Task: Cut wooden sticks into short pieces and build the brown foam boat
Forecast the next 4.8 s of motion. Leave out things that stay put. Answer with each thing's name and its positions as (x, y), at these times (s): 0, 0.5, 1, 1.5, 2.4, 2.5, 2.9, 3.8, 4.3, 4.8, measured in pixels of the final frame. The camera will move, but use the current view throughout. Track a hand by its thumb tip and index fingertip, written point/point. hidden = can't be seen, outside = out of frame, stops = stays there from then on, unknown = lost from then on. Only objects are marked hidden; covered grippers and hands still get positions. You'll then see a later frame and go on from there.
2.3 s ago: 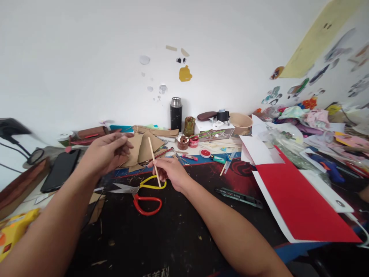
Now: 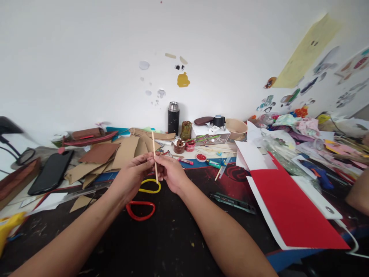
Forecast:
thin wooden stick: (155, 158) (153, 158) (152, 157) (152, 156) (113, 132) (113, 133) (110, 131) (108, 128) (136, 147) (137, 146)
scissors with red and yellow handles: (140, 198) (140, 198) (140, 198) (140, 198) (127, 201) (127, 200) (119, 205) (120, 179) (137, 163) (142, 164)
left hand: (160, 160)/(159, 157) (157, 158)/(159, 158) (155, 158)/(158, 156) (155, 158)/(157, 156) (117, 135)/(118, 134) (116, 135)/(117, 134) (112, 132)/(113, 133) (112, 133)/(111, 135) (135, 152)/(135, 152) (139, 148)/(140, 147)
right hand: (153, 156)/(152, 163) (151, 158)/(153, 165) (151, 158)/(153, 164) (152, 158)/(152, 161) (132, 211)/(135, 193) (136, 207)/(136, 193) (130, 210)/(128, 199) (144, 166)/(145, 170) (163, 148)/(157, 157) (163, 150)/(156, 158)

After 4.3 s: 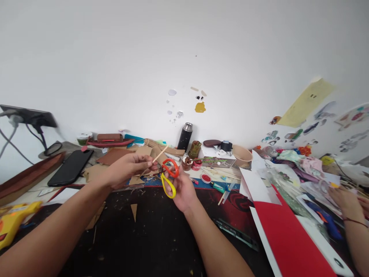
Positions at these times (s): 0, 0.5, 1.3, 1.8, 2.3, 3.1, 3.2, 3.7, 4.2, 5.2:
thin wooden stick: (156, 158) (157, 158) (160, 155) (165, 163) (157, 156) (148, 152) (149, 151) (148, 152) (152, 158) (152, 163)
scissors with red and yellow handles: (167, 175) (168, 177) (164, 175) (162, 183) (161, 183) (159, 186) stops
left hand: (155, 164)/(153, 162) (159, 160)/(158, 159) (161, 159)/(160, 162) (167, 166)/(165, 171) (161, 159)/(158, 165) (148, 154)/(150, 155) (148, 154)/(151, 154) (148, 154)/(149, 146) (152, 159)/(147, 155) (152, 163)/(149, 158)
right hand: (179, 163)/(170, 170) (179, 165)/(168, 171) (170, 168)/(165, 170) (164, 173)/(155, 182) (169, 169)/(151, 180) (150, 181)/(151, 191) (149, 182)/(151, 191) (147, 184)/(148, 185) (147, 188)/(149, 186) (150, 185)/(152, 190)

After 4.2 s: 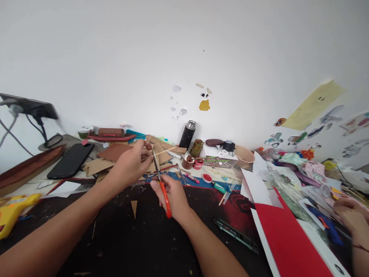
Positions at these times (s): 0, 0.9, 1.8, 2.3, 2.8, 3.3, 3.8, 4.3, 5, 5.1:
thin wooden stick: (154, 155) (154, 161) (154, 160) (150, 161) (152, 161) stops
left hand: (154, 156)/(149, 152) (154, 160)/(151, 155) (155, 157)/(148, 154) (143, 151)/(139, 156) (150, 164)/(145, 170) (149, 163)/(151, 166) (153, 162)/(154, 166) unknown
right hand: (148, 185)/(150, 183) (151, 182)/(153, 188) (157, 182)/(155, 185) (159, 183)/(155, 185) (158, 182)/(155, 186) (154, 181)/(154, 185) (156, 179)/(157, 184) (158, 183)/(157, 186) stops

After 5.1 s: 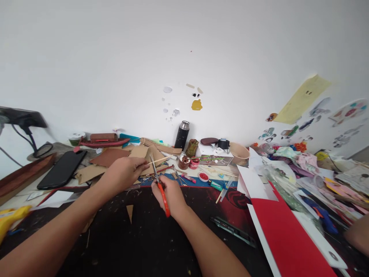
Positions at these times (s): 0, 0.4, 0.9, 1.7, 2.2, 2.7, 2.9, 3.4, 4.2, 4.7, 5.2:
left hand: (148, 164)/(145, 171) (148, 165)/(146, 171) (145, 167)/(146, 169) (150, 164)/(138, 176) (141, 148)/(144, 156) (151, 166)/(150, 162) (149, 163)/(145, 169) (144, 166)/(147, 166) (152, 165)/(148, 175) unknown
right hand: (152, 186)/(152, 189) (152, 186)/(153, 190) (146, 185)/(153, 192) (153, 187)/(153, 191) (155, 181)/(155, 186) (154, 182)/(153, 187) (151, 184)/(152, 187) (143, 188)/(149, 187) (149, 187)/(152, 190) (146, 186)/(149, 191) (154, 182)/(155, 186)

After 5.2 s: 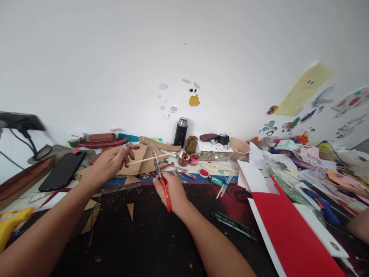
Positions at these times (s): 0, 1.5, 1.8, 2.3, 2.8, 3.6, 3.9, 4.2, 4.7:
left hand: (131, 143)/(136, 154) (145, 162)/(142, 167) (145, 162)/(143, 166) (143, 164)/(144, 163) (145, 163)/(143, 167) (124, 138)/(130, 152) (118, 136)/(128, 149) (133, 149)/(132, 159) (127, 141)/(132, 153)
right hand: (153, 180)/(155, 184) (152, 181)/(155, 184) (147, 183)/(153, 184) (141, 187)/(148, 184) (145, 183)/(152, 188) (151, 180)/(154, 184) stops

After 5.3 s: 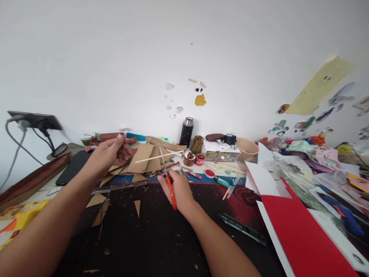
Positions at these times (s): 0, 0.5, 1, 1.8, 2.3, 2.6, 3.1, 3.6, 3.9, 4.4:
left hand: (128, 133)/(135, 144) (132, 134)/(137, 148) (134, 136)/(139, 148) (136, 138)/(139, 150) (138, 140)/(142, 150) (138, 140)/(142, 150) (143, 147)/(144, 158) (154, 164)/(149, 169) (155, 160)/(152, 167) (153, 160)/(149, 166)
right hand: (157, 178)/(160, 179) (157, 178)/(161, 179) (157, 179)/(160, 180) (157, 180)/(160, 182) (156, 181)/(161, 183) (157, 180)/(161, 183) (157, 180)/(159, 182) (155, 180)/(160, 181) (153, 181)/(159, 180) (149, 185)/(157, 179)

